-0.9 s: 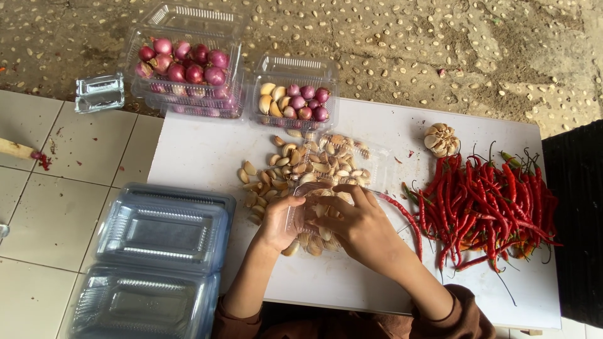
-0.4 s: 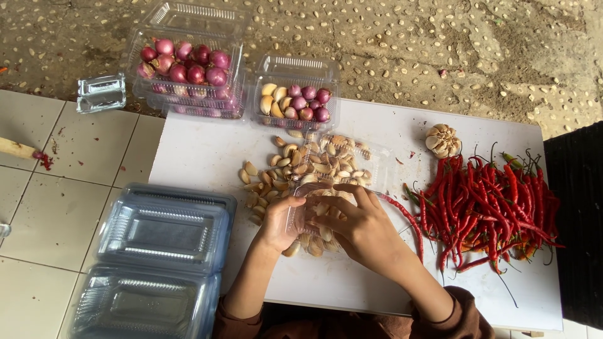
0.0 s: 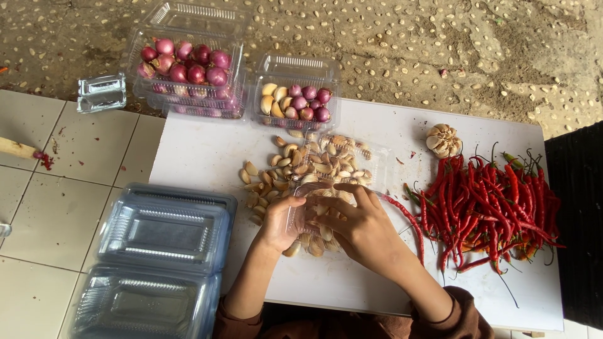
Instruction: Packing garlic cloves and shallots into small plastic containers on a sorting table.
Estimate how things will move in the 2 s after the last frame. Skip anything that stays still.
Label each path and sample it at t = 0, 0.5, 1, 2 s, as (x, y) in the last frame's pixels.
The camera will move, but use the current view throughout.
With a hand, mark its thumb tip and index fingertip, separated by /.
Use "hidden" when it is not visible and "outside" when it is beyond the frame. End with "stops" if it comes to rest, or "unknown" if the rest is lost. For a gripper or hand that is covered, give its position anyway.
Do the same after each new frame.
clear plastic clamshell container of garlic cloves: (330, 193) (323, 196) (305, 185) (302, 184)
left hand: (304, 199)/(319, 192) (293, 196)/(304, 185) (264, 186)/(288, 162) (260, 187)/(281, 162)
right hand: (334, 227)/(323, 223) (343, 219)/(330, 210) (374, 199)/(367, 189) (332, 224)/(342, 200)

